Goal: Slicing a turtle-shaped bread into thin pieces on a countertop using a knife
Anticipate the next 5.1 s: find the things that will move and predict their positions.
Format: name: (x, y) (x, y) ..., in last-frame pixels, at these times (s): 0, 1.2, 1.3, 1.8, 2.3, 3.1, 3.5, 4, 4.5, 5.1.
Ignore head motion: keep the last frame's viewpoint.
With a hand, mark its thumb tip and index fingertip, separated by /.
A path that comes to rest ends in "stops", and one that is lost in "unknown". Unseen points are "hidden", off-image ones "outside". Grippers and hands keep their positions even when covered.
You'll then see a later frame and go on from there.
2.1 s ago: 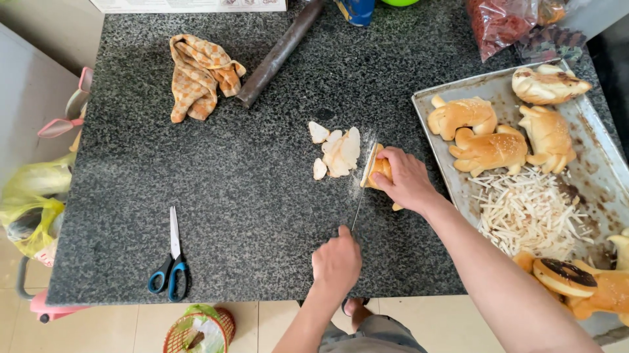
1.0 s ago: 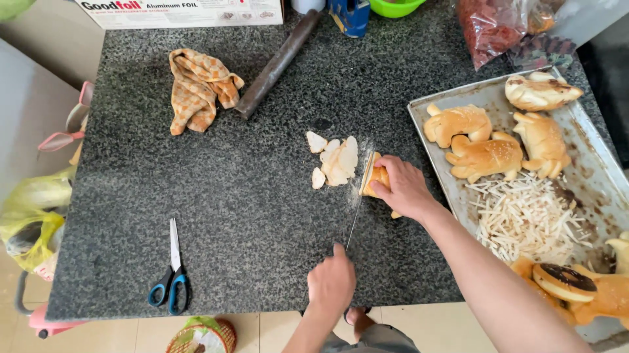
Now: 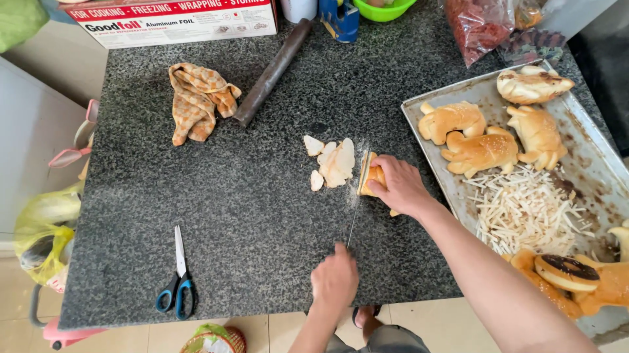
long thin-bladed knife: (354, 220) (342, 249) (342, 234) (334, 221) (362, 206) (360, 210) (362, 209) (361, 206) (360, 201) (357, 212)
left hand: (349, 258)/(343, 258) (332, 298)/(325, 300) (333, 279)/(328, 283) (331, 256)/(328, 262) (360, 238)/(351, 241) (357, 241)/(350, 245) (359, 241)/(352, 244) (359, 238)/(350, 236) (359, 234)/(349, 222) (355, 248)/(346, 249)

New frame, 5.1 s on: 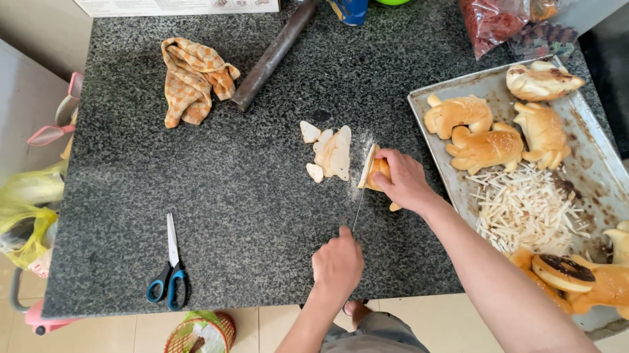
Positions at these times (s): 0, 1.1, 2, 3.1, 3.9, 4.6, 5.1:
long thin-bladed knife: (359, 207) (358, 207) (352, 220) (348, 227) (349, 217) (352, 207) (327, 206)
left hand: (355, 243)/(346, 244) (350, 247)/(341, 234) (341, 264)/(336, 261) (336, 271)/(334, 275) (337, 264)/(329, 261) (342, 256)/(331, 244) (322, 243)/(315, 248)

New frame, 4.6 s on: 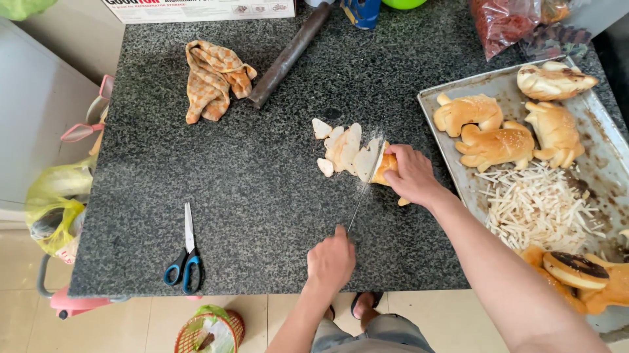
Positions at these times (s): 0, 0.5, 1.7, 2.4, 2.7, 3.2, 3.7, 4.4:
long thin-bladed knife: (361, 200) (336, 197) (370, 198) (367, 202) (369, 200) (367, 201) (369, 188) (368, 194)
left hand: (350, 247)/(340, 236) (331, 233)/(324, 237) (367, 227)/(357, 229) (364, 234)/(356, 240) (365, 231)/(358, 235) (363, 233)/(357, 240) (368, 220)/(358, 212) (368, 231)/(356, 222)

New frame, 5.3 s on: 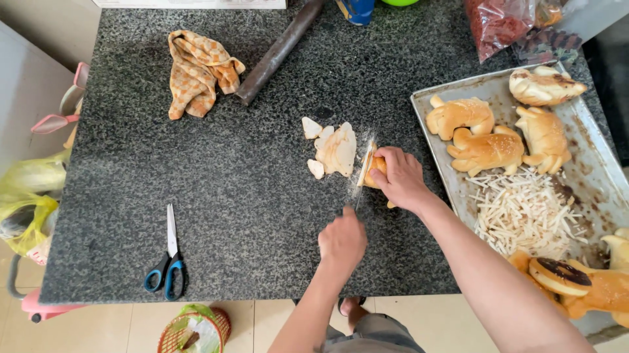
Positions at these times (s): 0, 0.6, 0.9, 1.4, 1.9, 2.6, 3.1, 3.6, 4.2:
long thin-bladed knife: (360, 193) (357, 203) (354, 210) (352, 220) (351, 219) (344, 231) (362, 202) stops
left hand: (360, 227)/(347, 215) (352, 241)/(346, 243) (346, 249)/(341, 252) (344, 263)/(339, 264) (342, 265)/(335, 264) (331, 279)/(325, 279) (356, 234)/(347, 234) (361, 234)/(351, 233) (360, 235)/(352, 241)

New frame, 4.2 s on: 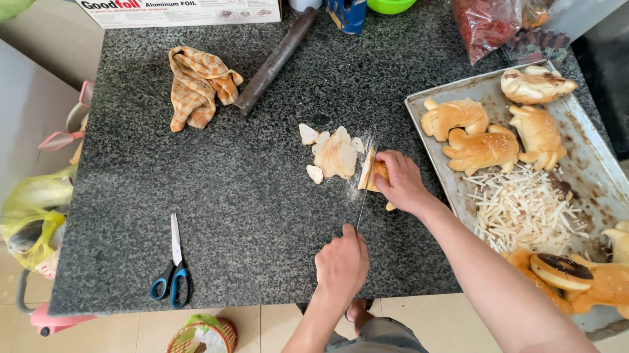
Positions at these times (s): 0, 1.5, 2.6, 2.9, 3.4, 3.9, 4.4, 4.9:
long thin-bladed knife: (363, 204) (362, 196) (358, 205) (356, 214) (356, 212) (357, 213) (352, 223) (340, 209)
left hand: (360, 236)/(352, 243) (360, 227)/(351, 217) (351, 238)/(349, 242) (348, 257)/(343, 257) (348, 254)/(343, 253) (350, 253)/(344, 254) (341, 267)/(338, 269) (331, 252)/(325, 255)

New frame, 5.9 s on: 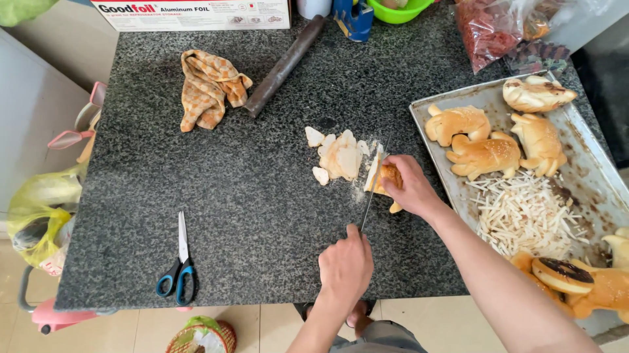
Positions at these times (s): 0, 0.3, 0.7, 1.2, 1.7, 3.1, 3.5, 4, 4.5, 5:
long thin-bladed knife: (369, 205) (369, 207) (369, 207) (369, 207) (368, 201) (363, 213) (362, 215) (363, 211) (361, 217) (341, 215)
left hand: (364, 238)/(354, 241) (365, 239)/(354, 236) (365, 240)/(357, 245) (365, 240)/(357, 246) (366, 229)/(356, 226) (358, 252)/(351, 253) (356, 255)/(349, 255) (356, 252)/(350, 254) (354, 256)/(348, 259) (333, 253)/(327, 258)

